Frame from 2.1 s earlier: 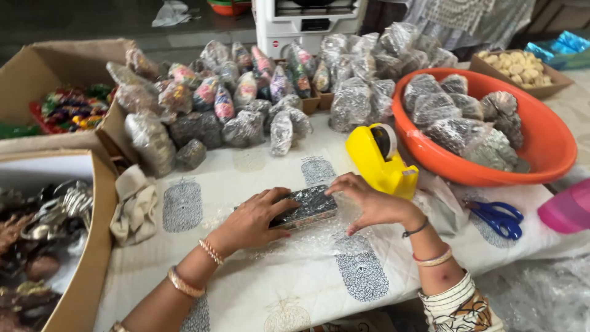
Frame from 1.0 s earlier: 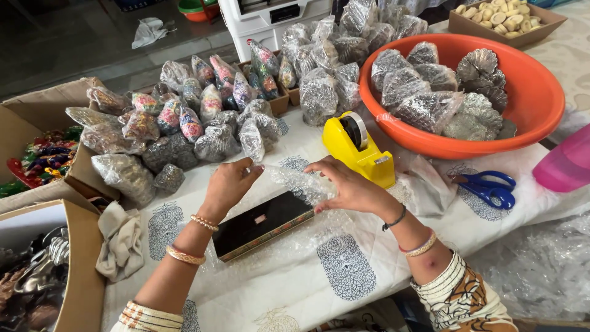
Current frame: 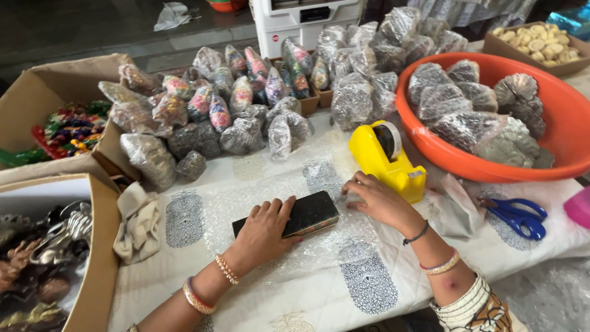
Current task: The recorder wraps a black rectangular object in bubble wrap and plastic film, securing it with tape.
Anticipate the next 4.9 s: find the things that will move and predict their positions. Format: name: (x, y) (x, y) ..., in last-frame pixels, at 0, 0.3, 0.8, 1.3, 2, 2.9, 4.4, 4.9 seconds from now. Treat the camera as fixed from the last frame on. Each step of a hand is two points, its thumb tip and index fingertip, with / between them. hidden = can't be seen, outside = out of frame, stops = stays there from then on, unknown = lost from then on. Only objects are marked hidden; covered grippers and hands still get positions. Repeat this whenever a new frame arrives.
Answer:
black rectangular box: (287, 219) (286, 220) (278, 219) (282, 232) (278, 246) (282, 236) stops
clear bubble wrap sheet: (288, 214) (285, 215) (282, 218) (283, 226) (280, 230) (282, 225) stops
left hand: (301, 244)/(290, 197) (300, 245)/(291, 197) (282, 242)/(287, 198) (285, 255)/(290, 212) (290, 242)/(283, 225) (283, 248)/(276, 246) (289, 231)/(286, 225) (264, 273)/(279, 222)
right hand: (349, 208)/(345, 193) (350, 215)/(348, 199) (349, 216)/(347, 199) (350, 215)/(348, 198) (341, 230)/(332, 208) (331, 248)/(327, 227) (322, 231)/(320, 217) (322, 234)/(312, 205)

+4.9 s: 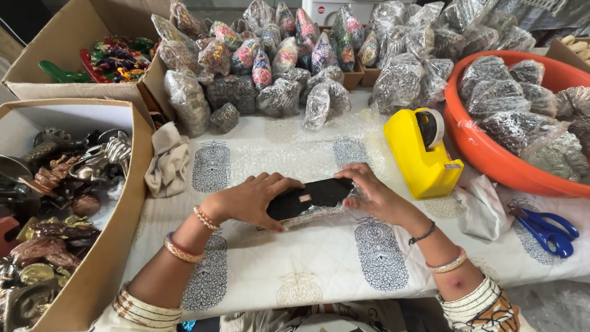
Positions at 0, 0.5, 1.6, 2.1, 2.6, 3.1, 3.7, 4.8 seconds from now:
black rectangular box: (304, 200) (316, 184) (320, 178) (317, 184) (319, 188) (319, 188) (319, 188) (307, 192)
clear bubble wrap sheet: (304, 186) (305, 183) (309, 189) (315, 179) (317, 178) (315, 179) (316, 179) (301, 185)
left hand: (281, 232)/(303, 187) (281, 209)/(296, 172) (287, 199)/(302, 167) (296, 208)/(300, 187) (274, 186)/(268, 180) (274, 185)/(269, 177) (277, 194)/(283, 181) (275, 196)/(279, 177)
right hand: (344, 206)/(337, 177) (349, 207)/(353, 167) (363, 224)/(359, 207) (364, 177)/(369, 169) (366, 173)/(366, 164) (358, 173)/(370, 171) (369, 171)/(371, 164) (297, 192)/(299, 168)

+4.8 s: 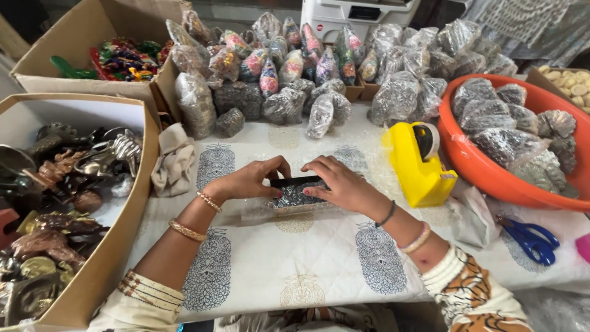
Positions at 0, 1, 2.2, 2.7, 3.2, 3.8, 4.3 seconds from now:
black rectangular box: (312, 195) (319, 192) (319, 192) (315, 184) (324, 187) stops
clear bubble wrap sheet: (307, 187) (310, 184) (320, 188) (320, 182) (329, 182) stops
left hand: (281, 197)/(285, 179) (272, 161)/(268, 156) (294, 193)/(296, 185) (315, 197)/(308, 176) (315, 194)/(327, 177) (314, 195)/(341, 187) (315, 195)/(341, 178)
right hand: (304, 194)/(305, 171) (303, 190)/(306, 180) (304, 189)/(318, 179) (310, 181)/(318, 176) (354, 166)/(350, 151) (357, 156)/(352, 151) (360, 148)/(358, 145)

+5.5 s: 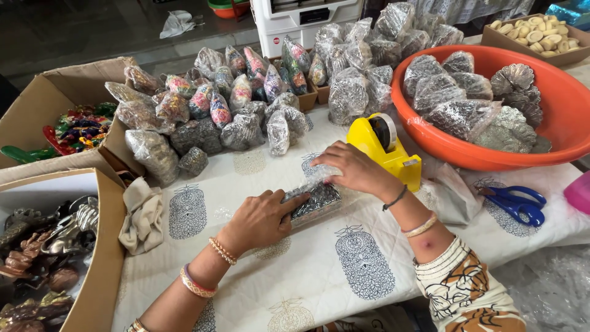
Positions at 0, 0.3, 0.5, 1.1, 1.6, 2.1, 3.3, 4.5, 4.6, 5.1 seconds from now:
clear bubble wrap sheet: (299, 202) (299, 202) (299, 202) (297, 203) (298, 204) (299, 203) (295, 206) (278, 217) stops
left hand: (285, 219)/(306, 193) (285, 218)/(306, 194) (284, 219)/(307, 193) (286, 220)/(302, 195) (284, 217)/(297, 188) (284, 218)/(309, 198) (286, 222)/(300, 207) (241, 224)/(249, 210) (231, 228)/(239, 211) (251, 221)/(247, 201)
right hand: (324, 183)/(312, 164) (324, 178)/(312, 167) (324, 179)/(317, 168) (331, 176)/(325, 177) (341, 183)/(339, 186) (360, 183)/(355, 181) (302, 206)/(302, 195) (302, 218)/(295, 212) (300, 217)/(290, 211) (303, 218)/(290, 213)

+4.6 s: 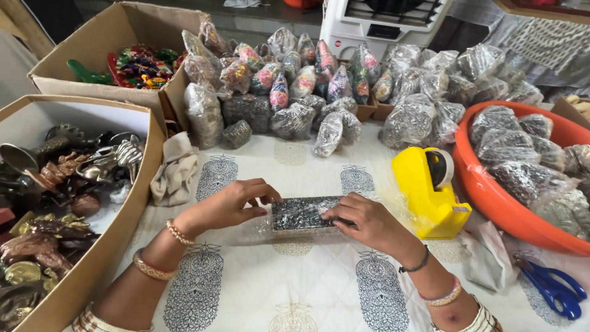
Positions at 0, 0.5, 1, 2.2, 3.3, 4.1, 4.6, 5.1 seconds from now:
clear bubble wrap sheet: (313, 218) (313, 215) (312, 215) (330, 212) (319, 211) (317, 208) (316, 211) (314, 212)
left hand: (267, 214)/(279, 200) (289, 213)/(290, 193) (285, 206)/(287, 201) (291, 225)/(292, 202) (269, 198)/(270, 195) (270, 233)/(278, 200) (268, 237)/(274, 202) (269, 238)/(275, 202)
right hand: (335, 226)/(327, 216) (336, 228)/(326, 218) (326, 224)/(325, 200) (388, 209)/(388, 187) (367, 213)/(376, 206) (372, 226)/(368, 196) (370, 228)/(364, 206) (369, 222)/(361, 205)

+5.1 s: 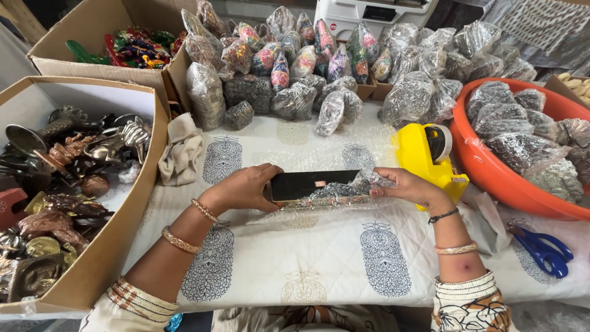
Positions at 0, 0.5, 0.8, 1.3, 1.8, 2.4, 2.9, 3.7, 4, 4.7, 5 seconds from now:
clear bubble wrap sheet: (319, 186) (320, 184) (320, 183) (331, 182) (331, 177) (334, 173) (330, 175) (325, 171) stops
blue-handled scissors: (536, 247) (536, 247) (536, 247) (536, 247) (536, 247) (536, 247) (531, 239) (531, 293) (538, 274) (447, 276) (443, 272)
small white cloth: (483, 223) (483, 223) (483, 223) (483, 223) (483, 223) (483, 223) (483, 223) (484, 224) (467, 235) stops
left hand: (276, 211)/(281, 177) (274, 180)/(271, 169) (285, 192)/(283, 184) (282, 188)/(299, 183) (367, 183)/(351, 177) (373, 182)/(369, 172) stops
right hand: (372, 194)/(363, 180) (374, 181)/(366, 177) (379, 178)/(380, 179) (382, 177)/(383, 169) (385, 177)/(387, 163) (448, 182)/(459, 178) (545, 255)/(539, 237) (520, 305)/(536, 286) (555, 304)/(562, 275) (452, 288)/(430, 279) (443, 285)/(430, 278)

